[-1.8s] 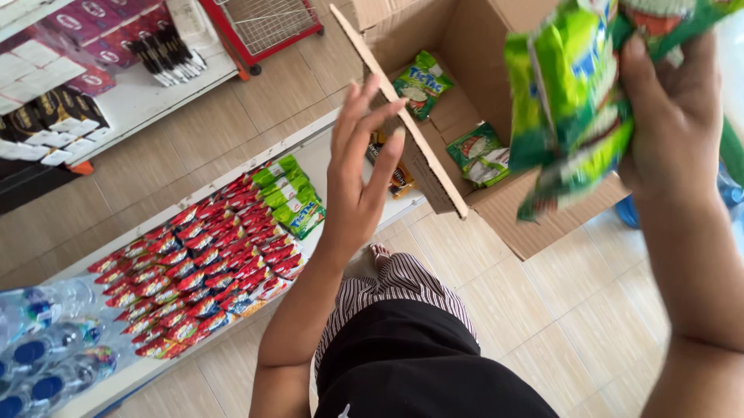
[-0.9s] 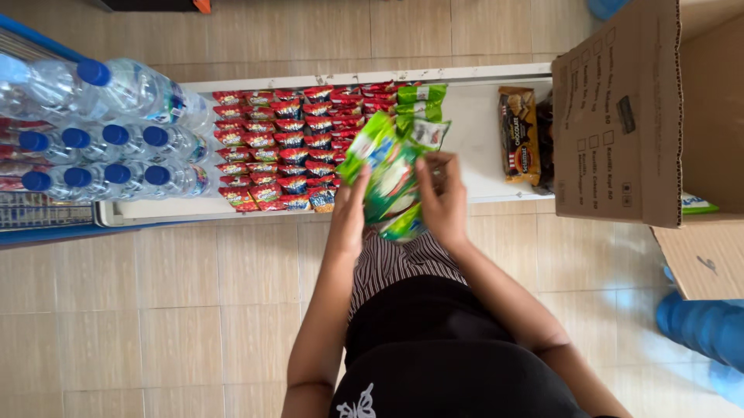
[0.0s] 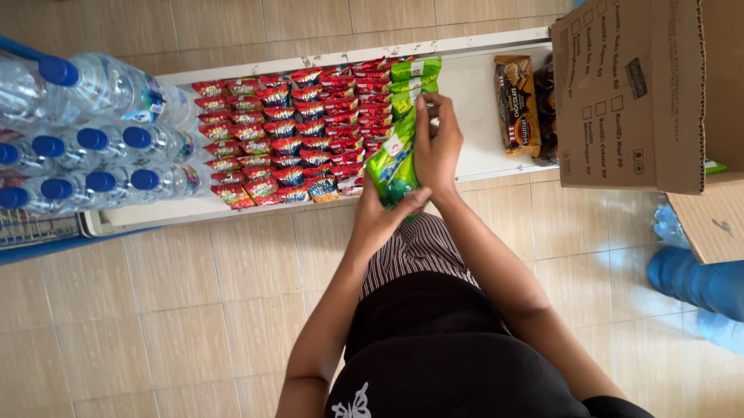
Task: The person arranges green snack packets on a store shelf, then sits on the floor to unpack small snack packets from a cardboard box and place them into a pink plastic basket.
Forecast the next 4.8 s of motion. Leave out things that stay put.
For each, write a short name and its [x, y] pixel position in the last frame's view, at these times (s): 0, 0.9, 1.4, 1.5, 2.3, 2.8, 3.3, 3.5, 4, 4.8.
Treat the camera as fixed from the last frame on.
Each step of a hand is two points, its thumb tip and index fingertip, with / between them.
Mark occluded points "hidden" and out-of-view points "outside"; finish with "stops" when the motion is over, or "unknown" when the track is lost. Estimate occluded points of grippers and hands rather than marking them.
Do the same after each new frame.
bunch of green TicTac snack packets: [395, 165] [350, 187] [357, 190] [353, 194] [360, 199] [357, 198] [360, 197] [361, 197] [372, 188] [396, 180]
green TicTac snack packet: hidden [454, 115] [485, 114] [485, 114] [485, 114] [485, 114] [485, 114] [485, 114] [484, 115] [475, 133]
green TicTac snack packet: [420, 135] [420, 135] [418, 138] [423, 143] [423, 122] stops
left hand: [419, 197]/[390, 162] [354, 191]/[339, 176] [361, 198]/[342, 183] [357, 201]/[340, 188] [364, 206]/[345, 193] [362, 207]/[343, 194] [363, 207]/[345, 195] [365, 206]/[345, 194] [376, 197]/[358, 182] [399, 190]/[380, 173]
right hand: [420, 103]/[421, 99] [459, 116]/[470, 109] [417, 155]/[436, 135] [420, 158]/[438, 143] [410, 137]/[459, 99] [402, 136]/[452, 98] [398, 133]/[454, 99] [400, 136]/[458, 103] [481, 139]/[472, 103] [455, 144]/[469, 117]

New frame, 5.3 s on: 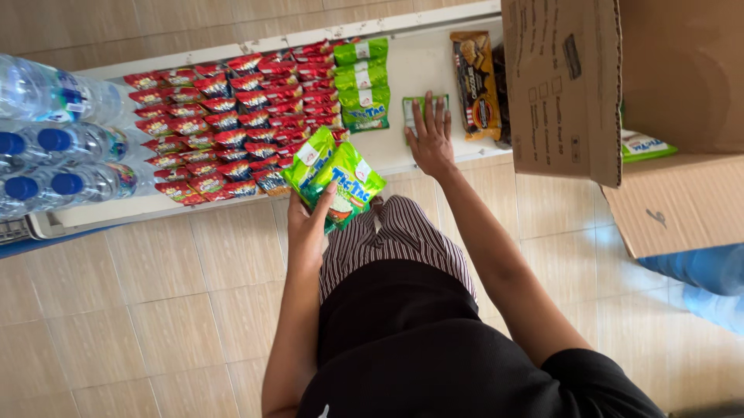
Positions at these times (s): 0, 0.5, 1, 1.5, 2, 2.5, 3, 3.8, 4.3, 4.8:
bunch of green TicTac snack packets: [331, 178] [339, 178] [330, 180] [322, 179] [329, 183] [309, 188] [283, 194] [260, 217] [258, 219] [263, 210]
green TicTac snack packet: [425, 117] [427, 126] [435, 121] [407, 158] [377, 191] [361, 182] [372, 130] [369, 125] stops
left hand: [331, 188]/[318, 170] [341, 186]/[329, 168] [330, 189]/[317, 170] [324, 184]/[310, 169] [342, 195]/[332, 178] [326, 198]/[316, 187] [285, 204]/[270, 192] [259, 229]/[244, 216] [257, 231]/[242, 218] [261, 223]/[246, 210]
right hand: [407, 130]/[418, 100] [412, 155]/[424, 126] [434, 145]/[448, 132] [450, 149]/[430, 139] [392, 149]/[384, 161] [383, 146]/[377, 148] [399, 148]/[398, 136] [370, 139]/[390, 107] [360, 139]/[394, 104] [357, 136]/[394, 103]

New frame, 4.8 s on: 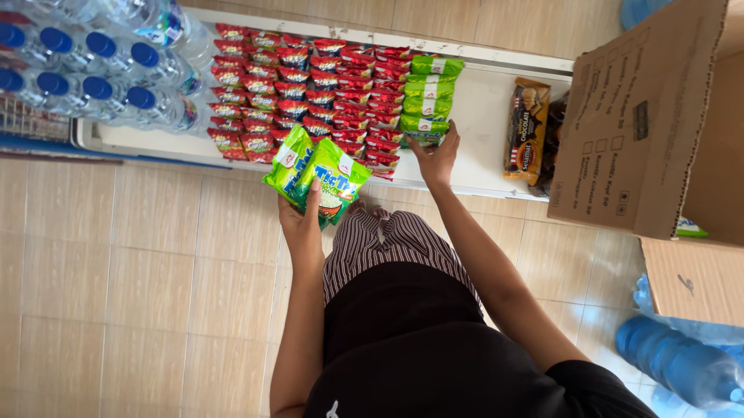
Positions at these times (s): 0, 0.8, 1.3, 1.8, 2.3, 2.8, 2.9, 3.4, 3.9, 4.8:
bunch of green TicTac snack packets: [317, 174] [390, 153] [400, 142] [332, 147] [311, 166] [319, 167] stops
green TicTac snack packet: [332, 180] [408, 166] [433, 171] [451, 151] [416, 149] [417, 149] [417, 149] [421, 138] [422, 137] [419, 143]
green TicTac snack packet: hidden hidden hidden [321, 131] [300, 152] [308, 155] stops
left hand: [314, 184]/[300, 170] [392, 166]/[382, 148] [395, 153]/[397, 142] [315, 150]/[318, 136] [293, 172]/[298, 159] [302, 174]/[307, 160] stops
right hand: [408, 140]/[451, 120] [458, 141]/[460, 119] [451, 150]/[449, 149] [458, 143]/[459, 137] [412, 144]/[417, 138] [417, 155]/[428, 124] [411, 169]/[418, 139] [404, 157]/[414, 131] [405, 158]/[415, 127] [407, 157]/[465, 113]

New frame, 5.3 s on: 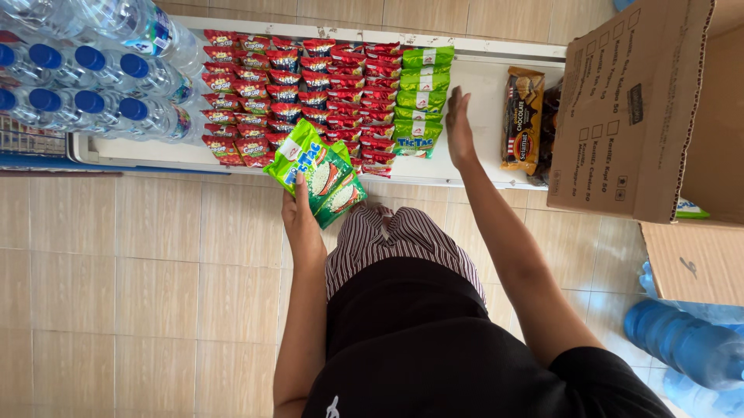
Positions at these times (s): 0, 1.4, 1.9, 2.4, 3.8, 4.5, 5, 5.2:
bunch of green TicTac snack packets: [316, 172] [387, 184] [391, 197] [377, 200] [337, 182] [399, 170] [418, 167] [417, 167]
green TicTac snack packet: [306, 161] [393, 171] [406, 180] [386, 174] [416, 157] stops
left hand: [298, 178]/[303, 165] [382, 181]/[377, 167] [394, 197]/[388, 180] [374, 193]/[369, 182] [323, 174]/[324, 171] [381, 164]/[384, 152] [343, 163]/[358, 155] [341, 166]/[357, 161]
right hand: [469, 98]/[458, 88] [404, 141]/[402, 134] [398, 158]/[398, 144] [414, 157]/[406, 140] [435, 152]/[435, 148] [421, 181]/[423, 172] [428, 176]/[432, 172] [425, 175]/[433, 171]

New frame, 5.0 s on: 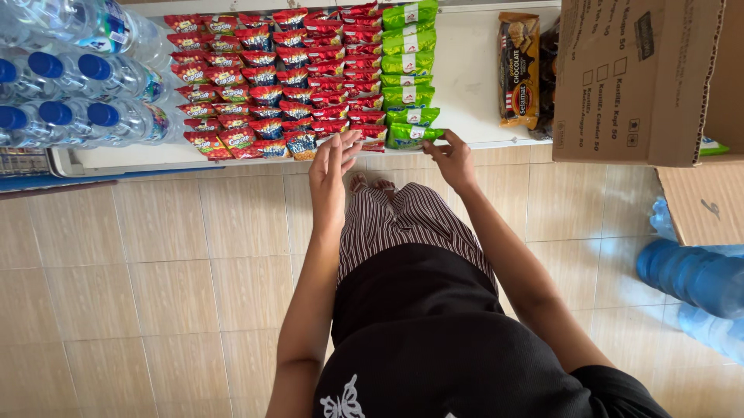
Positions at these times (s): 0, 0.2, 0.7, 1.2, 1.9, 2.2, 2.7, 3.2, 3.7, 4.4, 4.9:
bunch of green TicTac snack packets: [713, 146] [713, 146] [713, 146] [713, 146] [713, 146] [676, 129] [689, 116] [711, 101] [660, 120] outside [667, 3]
left hand: [335, 143]/[350, 133] [333, 146]/[349, 139] [336, 142]/[353, 135] [434, 88]/[442, 68] outside [728, 82]/outside [742, 78]/outside outside outside outside outside
right hand: [426, 144]/[430, 139] [423, 144]/[431, 139] [425, 150]/[440, 129] [484, 140]/[516, 102] [693, 140]/[678, 113] [632, 151]/[628, 136] [632, 151]/[619, 127] [679, 122]/[654, 61] [630, 143]/[636, 113] [639, 24]/outside [608, 43]/outside

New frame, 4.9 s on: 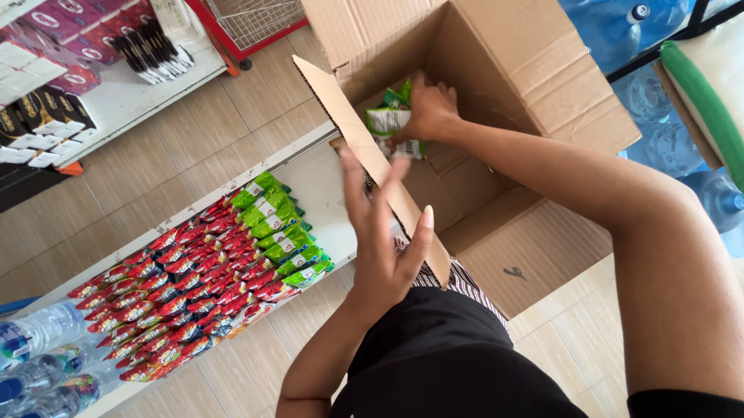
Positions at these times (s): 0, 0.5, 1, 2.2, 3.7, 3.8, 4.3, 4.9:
bunch of green TicTac snack packets: [394, 128] [434, 143] [532, 151] outside [245, 409] [243, 381] [221, 335] [213, 329]
green TicTac snack packet: [398, 98] [430, 118] hidden hidden hidden hidden hidden hidden
green TicTac snack packet: hidden hidden [532, 142] [410, 394] [286, 395] [288, 370] [315, 179] [302, 159]
left hand: [429, 215]/[398, 163] [421, 212]/[338, 156] [393, 234]/[316, 182] outside [262, 412]/[250, 376] [260, 384]/[246, 354] [231, 328]/[217, 314] [222, 326]/[214, 318]
right hand: [392, 150]/[419, 78] [430, 166]/[445, 109] [522, 169]/[560, 83] [414, 396]/[401, 388] [298, 377]/[299, 357] [304, 350]/[302, 337] [332, 183]/[333, 172] [315, 162]/[318, 153]

